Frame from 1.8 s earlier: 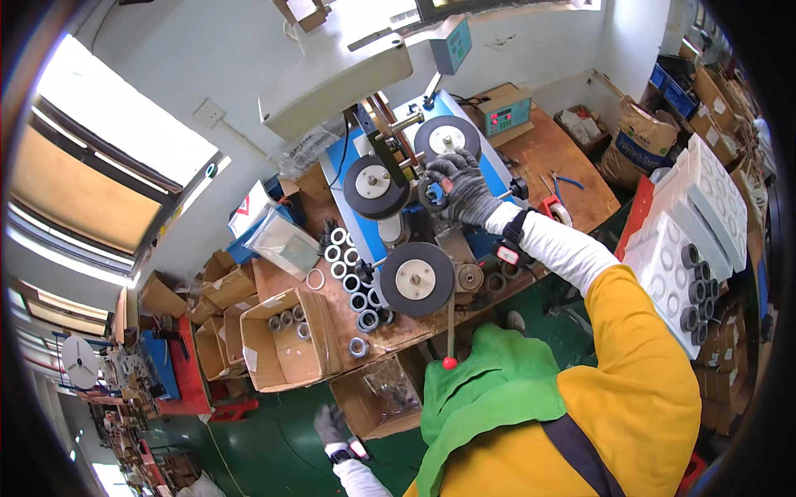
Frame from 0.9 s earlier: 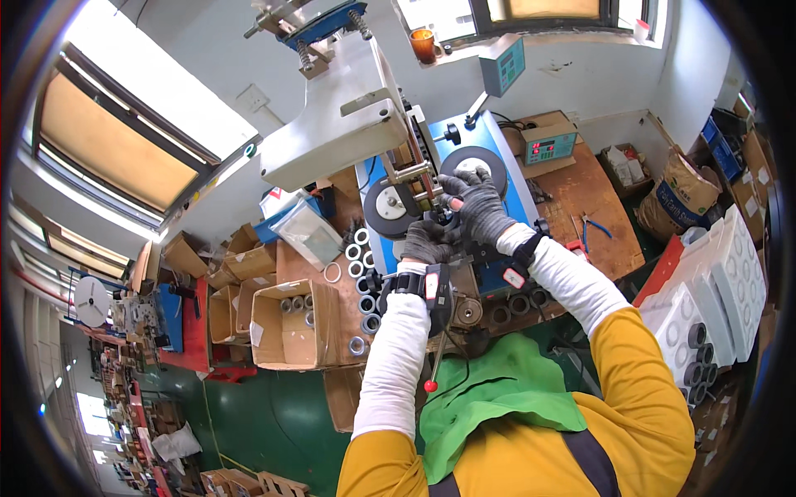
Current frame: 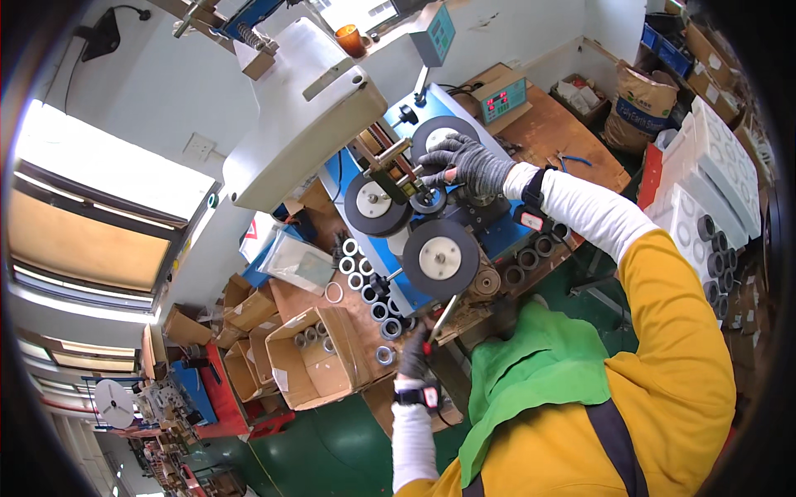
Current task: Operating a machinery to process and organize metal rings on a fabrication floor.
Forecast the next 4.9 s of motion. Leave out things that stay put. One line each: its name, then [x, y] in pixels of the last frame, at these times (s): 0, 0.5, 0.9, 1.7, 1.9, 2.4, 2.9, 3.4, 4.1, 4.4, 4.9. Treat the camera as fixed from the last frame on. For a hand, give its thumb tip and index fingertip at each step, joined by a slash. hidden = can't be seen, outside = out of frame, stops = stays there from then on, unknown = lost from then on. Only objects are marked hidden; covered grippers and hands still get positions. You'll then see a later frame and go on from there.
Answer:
machine lever with red knob: [438, 328] [426, 299] [427, 291] [419, 309] stops
left hand: [419, 322]/[427, 325] [408, 297]/[408, 291] [400, 289]/[398, 282] [375, 314]/[369, 306] [369, 314]/[364, 306] [487, 291]/[486, 280] [433, 226]/[425, 218] [421, 213]/[417, 209] [425, 215]/[419, 206] [549, 277]/[545, 265] [532, 260]/[532, 253]
right hand: [452, 192]/[426, 183] [486, 155]/[473, 136] [513, 126]/[508, 117] [356, 76]/[353, 66] [386, 125]/[384, 118] [489, 290]/[489, 283] [507, 264]/[505, 257] [500, 228]/[496, 225] [409, 190]/[410, 189] [416, 166]/[409, 157] [426, 173]/[414, 162]

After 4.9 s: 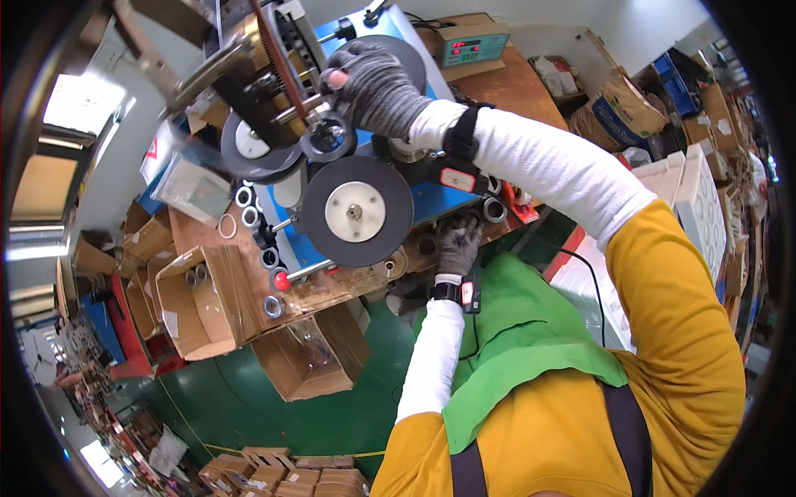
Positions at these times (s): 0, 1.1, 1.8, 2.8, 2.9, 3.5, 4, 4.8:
left hand: [452, 230]/[454, 220] [332, 348]/[337, 349] [436, 434]/[445, 430] [436, 433]/[442, 429] [436, 435]/[440, 431] [366, 468]/[368, 467] [411, 406]/[414, 404] [393, 413]/[397, 413]
right hand: [338, 102]/[326, 84] [377, 50]/[367, 46] [254, 109]/[246, 106] [355, 44]/[344, 32] [350, 46]/[338, 34] [347, 46]/[334, 33] unknown

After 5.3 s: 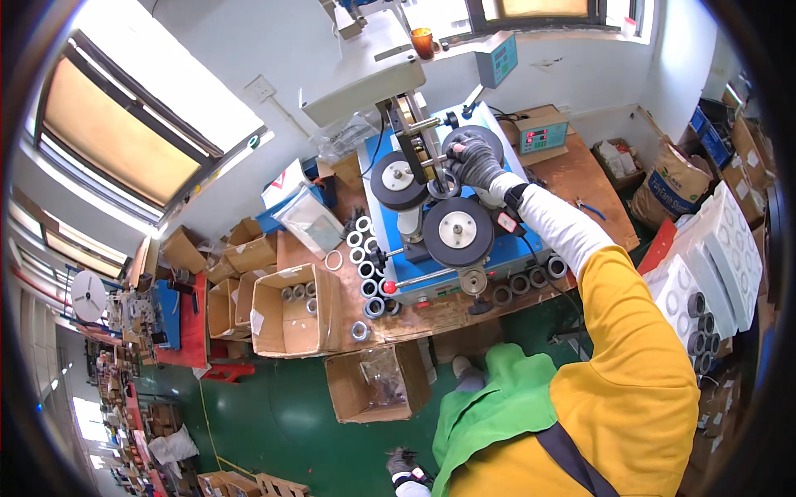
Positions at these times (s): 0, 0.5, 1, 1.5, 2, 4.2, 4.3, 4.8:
tape-wrapped silver ring: [359, 331] [359, 331] [359, 331] [365, 329] [399, 391] [181, 400] [179, 396] [324, 409]
small dark snips: hidden hidden [430, 342] [450, 354] hidden hidden hidden [325, 418]
left hand: [399, 446]/[402, 446] [394, 381]/[397, 371] [386, 347]/[383, 343] [378, 336]/[379, 326] [413, 392]/[404, 368] [186, 399]/[181, 388] [180, 398]/[176, 387] [332, 407]/[333, 399]
right hand: [453, 157]/[453, 151] [471, 324]/[463, 311] [484, 351]/[480, 351] [496, 366]/[500, 369] [435, 369]/[430, 384] [373, 343]/[374, 350] [382, 340]/[382, 349] [357, 398]/[368, 406]

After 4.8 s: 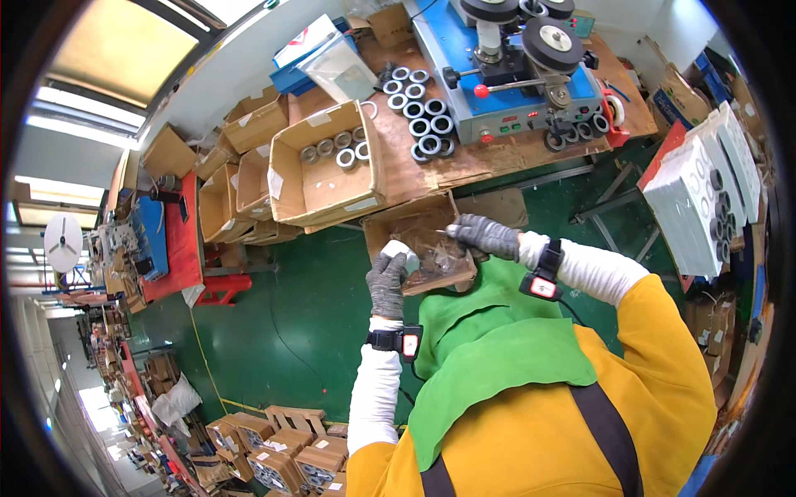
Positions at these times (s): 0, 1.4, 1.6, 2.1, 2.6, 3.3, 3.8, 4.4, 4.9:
tape-wrapped silver ring: [399, 257] [412, 296] [458, 252] [512, 177] [515, 180] [531, 172] [530, 176] [535, 177] [539, 178]
small dark snips: [448, 231] [509, 159] [518, 153] [543, 136] stops
left hand: [401, 259]/[398, 250] [398, 294]/[398, 293] [445, 249]/[442, 248] [510, 183]/[498, 181] [512, 183]/[500, 184] [529, 175]/[516, 176] [527, 177]/[513, 177] [530, 176]/[517, 178] [535, 183]/[524, 182]
right hand: [449, 228]/[459, 240] [496, 172]/[498, 171] [511, 172]/[512, 167] [614, 141]/[620, 137] [606, 139]/[611, 137] [623, 148]/[624, 153] [615, 145]/[615, 159] [612, 155]/[610, 161] [594, 162]/[593, 169]

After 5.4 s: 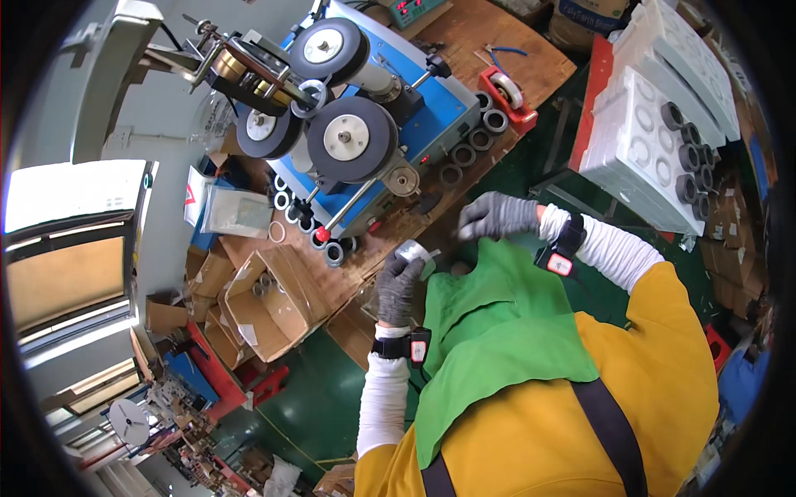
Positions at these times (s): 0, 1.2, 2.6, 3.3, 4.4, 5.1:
tape-wrapped silver ring: [415, 258] [442, 247] [411, 274] [431, 270] [443, 263] [442, 242]
left hand: [420, 263]/[418, 252] [431, 272]/[428, 252] [421, 282]/[407, 270] [441, 276]/[427, 266] [456, 271]/[442, 262] [442, 258]/[434, 239]
right hand: [465, 234]/[465, 234] [435, 242]/[420, 219] [528, 123]/[531, 110] [529, 131]/[539, 124] [531, 136]/[530, 134] [474, 218]/[456, 204]

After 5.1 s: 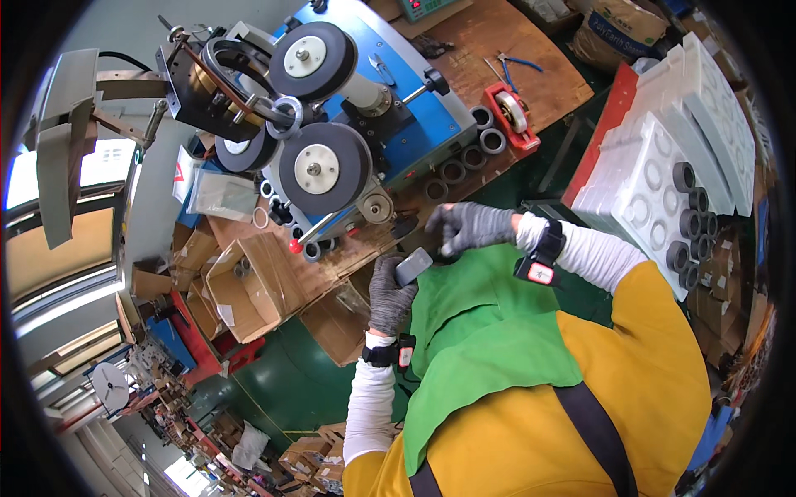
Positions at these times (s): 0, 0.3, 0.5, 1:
tape-wrapped silver ring: [413, 266] [424, 269] [410, 269] [377, 282]
left hand: [411, 282]/[405, 262] [424, 284]/[416, 264] [417, 284]/[407, 266] [382, 294]/[380, 281]
right hand: [447, 252]/[432, 232] [432, 269]/[432, 240] [443, 258]/[439, 234] [409, 280]/[394, 250]

